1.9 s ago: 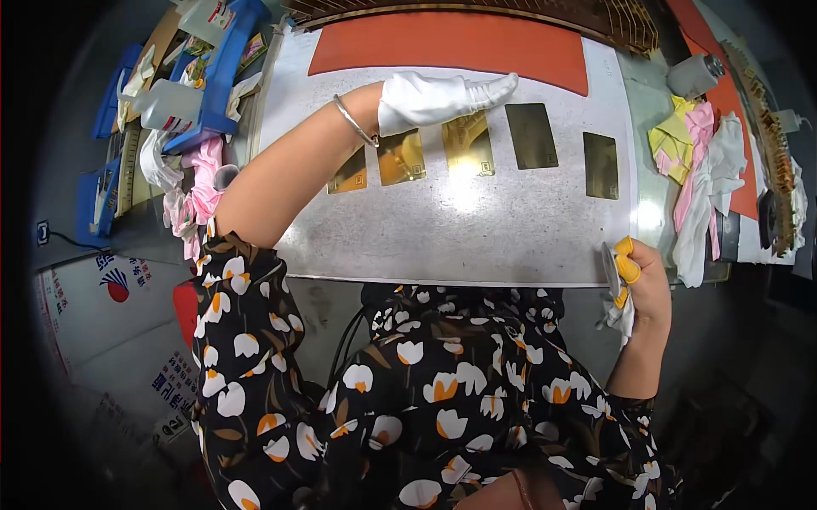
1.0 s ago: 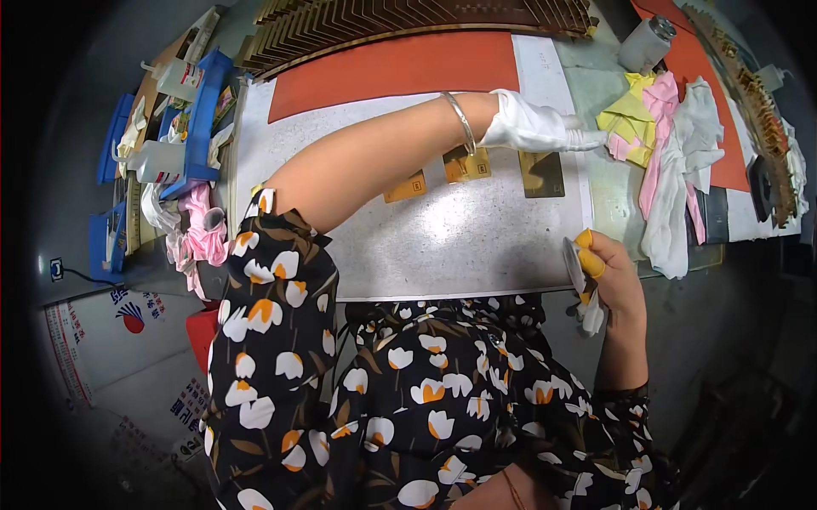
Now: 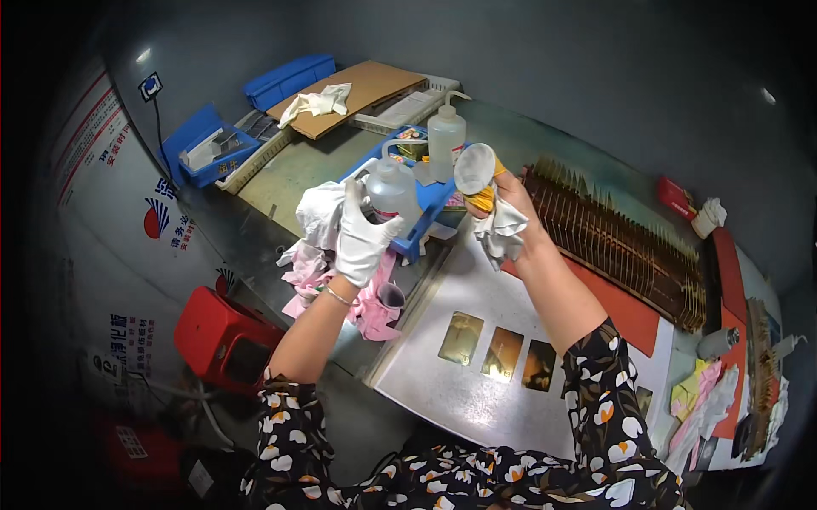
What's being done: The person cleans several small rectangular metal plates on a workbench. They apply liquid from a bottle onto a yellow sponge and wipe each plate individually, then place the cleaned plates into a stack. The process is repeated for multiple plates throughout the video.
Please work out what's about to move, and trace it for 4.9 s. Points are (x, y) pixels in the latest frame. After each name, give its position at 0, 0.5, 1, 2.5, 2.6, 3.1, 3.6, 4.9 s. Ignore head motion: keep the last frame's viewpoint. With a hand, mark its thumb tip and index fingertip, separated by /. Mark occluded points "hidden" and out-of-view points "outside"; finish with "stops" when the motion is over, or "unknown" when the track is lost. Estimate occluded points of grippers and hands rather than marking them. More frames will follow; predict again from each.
round wiping pad with white cloth: (479, 176) (437, 154) (436, 157) (661, 454) (657, 468) (655, 449) (628, 388) (617, 422)
left hand: (405, 223)/(355, 182) (416, 210)/(392, 183) (414, 212)/(388, 185) (682, 422)/(686, 415) (684, 423)/(688, 415) (631, 415)/(650, 372) (616, 419)/(629, 373) (580, 400)/(590, 352)
right hand: (490, 158)/(468, 160) (445, 143)/(429, 138) (443, 148)/(427, 139) (666, 448)/(667, 450) (663, 461)/(665, 461) (655, 446)/(658, 444) (633, 384)/(635, 385) (618, 413)/(625, 416)

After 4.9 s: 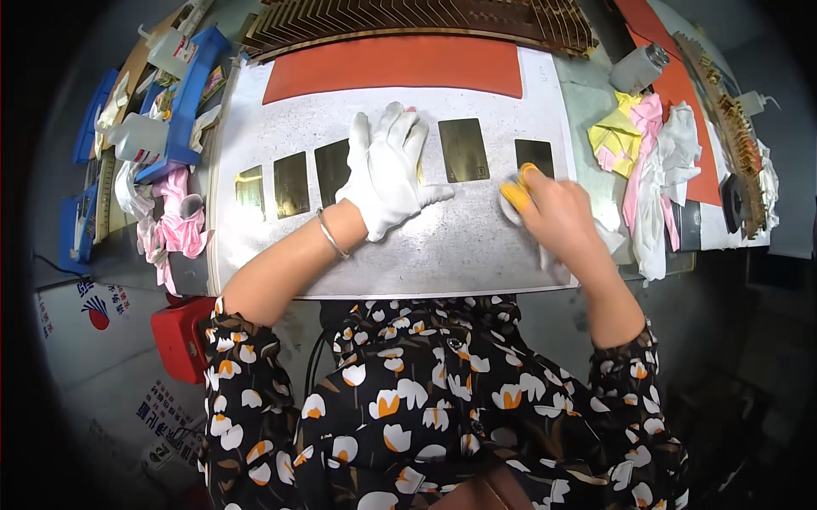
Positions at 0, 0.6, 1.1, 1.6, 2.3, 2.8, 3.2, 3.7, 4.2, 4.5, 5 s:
round wiping pad with white cloth: (514, 204) (452, 140) (458, 180) (483, 245) (642, 213) (594, 245) (405, 143) (404, 161) (419, 201) (370, 174) (350, 164)
left hand: (444, 190)/(420, 124) (456, 178)/(432, 116) (446, 200)/(438, 114) (444, 187)/(444, 112) (639, 183)/(653, 184) (532, 133)/(534, 77) (393, 199)/(366, 132) (400, 193)/(379, 125) (378, 195)/(365, 118) (336, 204)/(310, 137) (344, 200)/(324, 135)
right hand: (506, 190)/(527, 191) (459, 138)/(467, 139) (460, 180)/(472, 182) (487, 244)/(503, 244) (641, 201)/(647, 207) (585, 238)/(589, 236) (407, 137)/(417, 137) (405, 157)/(419, 154) (411, 198)/(434, 197) (369, 170)/(388, 166) (352, 161)/(366, 158)

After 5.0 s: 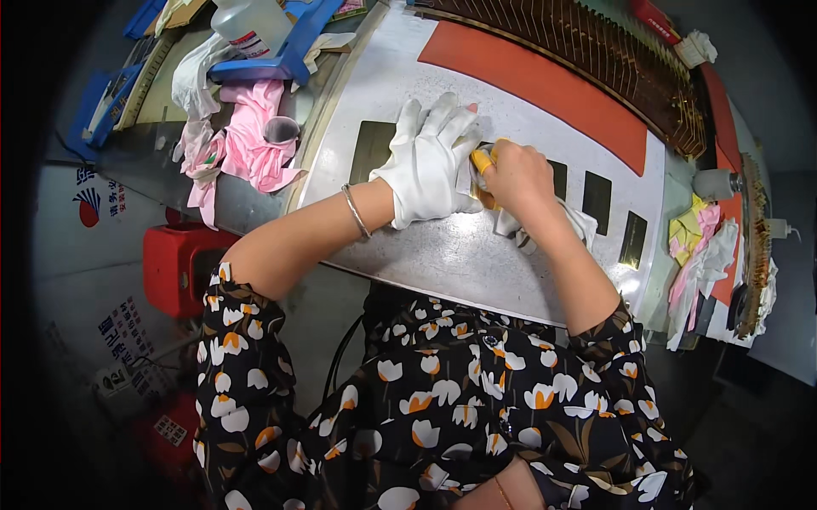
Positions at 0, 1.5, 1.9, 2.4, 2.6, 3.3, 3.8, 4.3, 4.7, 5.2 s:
round wiping pad with white cloth: (483, 166) (429, 181) (422, 224) (377, 134) (365, 157) (536, 313) (602, 314) (631, 319) stops
gold rectangular metal plate: (440, 152) (440, 152) (440, 152) (440, 152) (440, 152) (439, 164) (444, 170) (669, 97) hidden hidden
left hand: (470, 200)/(474, 128) (414, 196)/(437, 115) (362, 184)/(371, 97) (366, 185)/(363, 104) (358, 186)/(369, 110) (425, 185)/(437, 124) (424, 203)/(431, 137) (655, 115)/(673, 70) (652, 116)/(671, 73) (598, 217)/(617, 153)
right hand: (488, 164)/(499, 166) (433, 176)/(447, 177) (415, 210)/(437, 208) (383, 130)/(394, 130) (366, 156)/(382, 156) (528, 305)/(539, 303) (602, 305)/(603, 307) (642, 307)/(634, 308) (643, 312)/(633, 311) (646, 310)/(638, 305)

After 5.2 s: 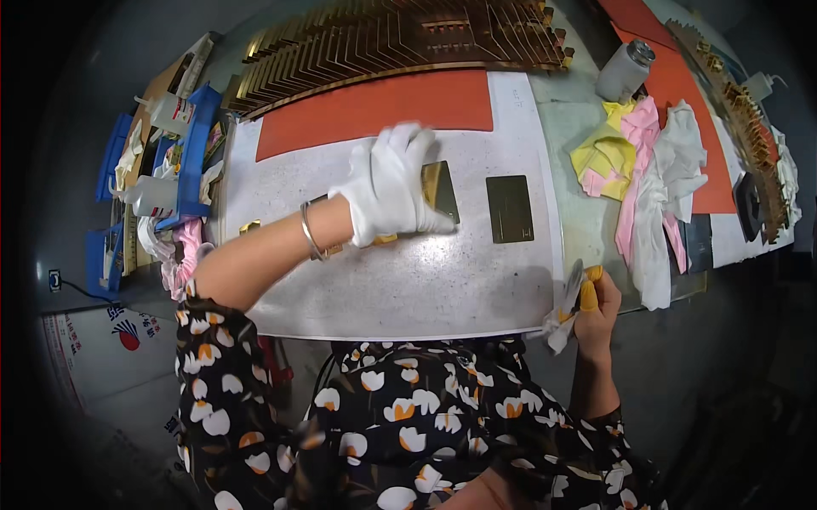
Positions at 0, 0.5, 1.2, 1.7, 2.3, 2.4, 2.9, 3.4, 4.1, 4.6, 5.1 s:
gold rectangular metal plate: (383, 238) (383, 238) (383, 238) (383, 238) (381, 221) (385, 219) hidden hidden hidden hidden hidden
left hand: (447, 207)/(433, 129) (449, 229)/(428, 177) (468, 55)/(464, 2) (384, 216)/(372, 142) (387, 250)/(372, 192) (393, 241)/(377, 176) (461, 60)/(456, 1) (493, 50)/outside (515, 199)/(523, 112) (515, 228)/(512, 172) (515, 217)/(499, 165)

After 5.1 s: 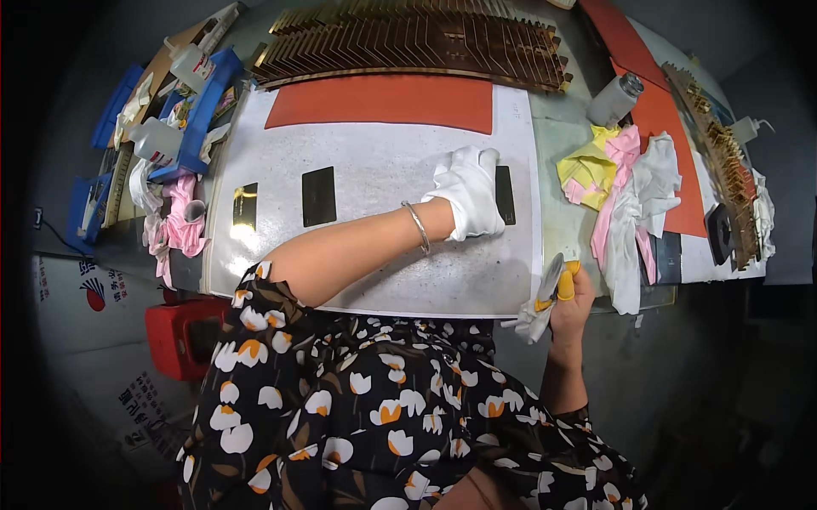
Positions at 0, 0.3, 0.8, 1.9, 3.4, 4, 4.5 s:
round wiping pad with white cloth: (549, 284) (547, 284) (550, 291) (557, 277) (567, 273) (591, 271) (610, 271)
gold rectangular metal plate: (245, 208) (245, 208) (245, 208) (245, 208) (252, 211) (269, 207) (252, 186)
left hand: (499, 214)/(490, 165) (499, 226)/(487, 179) (455, 61)/(465, 5) (326, 219)/(319, 181) (252, 241)/(241, 177) (265, 227)/(260, 188) (252, 202)/(245, 157)
right hand: (560, 272)/(552, 263) (562, 271)/(552, 262) (563, 275)/(554, 276) (571, 264)/(564, 263) (582, 260)/(573, 258) (608, 248)/(601, 243) (623, 247)/(616, 241)

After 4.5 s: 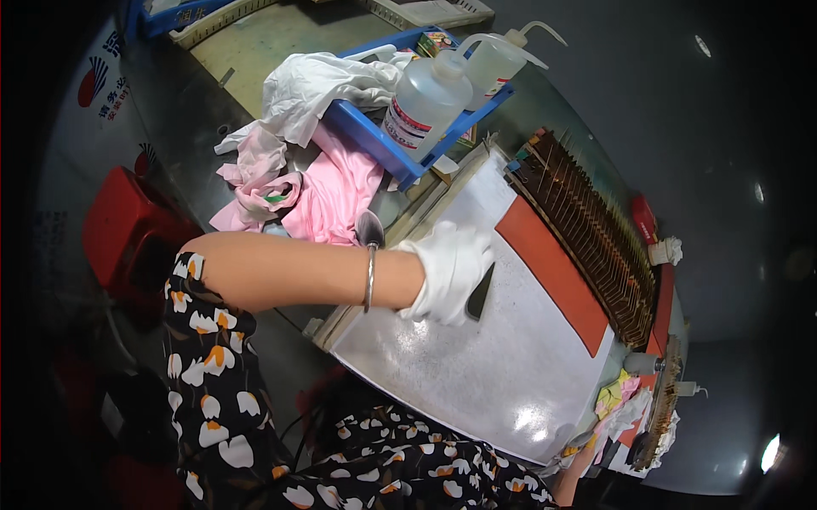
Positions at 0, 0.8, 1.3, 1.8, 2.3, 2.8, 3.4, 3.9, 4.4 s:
round wiping pad with white cloth: (574, 448) (567, 453) (564, 456) (568, 450) (562, 449) (563, 446) (558, 449) stops
gold rectangular metal plate: (480, 293) (570, 185) (607, 133) (505, 247) (514, 259) (614, 316) hidden hidden hidden
left hand: (464, 305)/(481, 248) (588, 160)/(598, 123) (599, 149)/(599, 109) (488, 258)/(513, 212) (490, 275)/(522, 224) (594, 324)/(625, 288) (628, 310)/(634, 284) (618, 314)/(635, 286) (618, 317)/(636, 283)
right hand: (592, 438)/(586, 432) (587, 443)/(577, 440) (583, 446)/(573, 444) (586, 442)/(580, 438) (583, 438)/(576, 435) (581, 439)/(571, 437) (569, 442)/(563, 442) stops

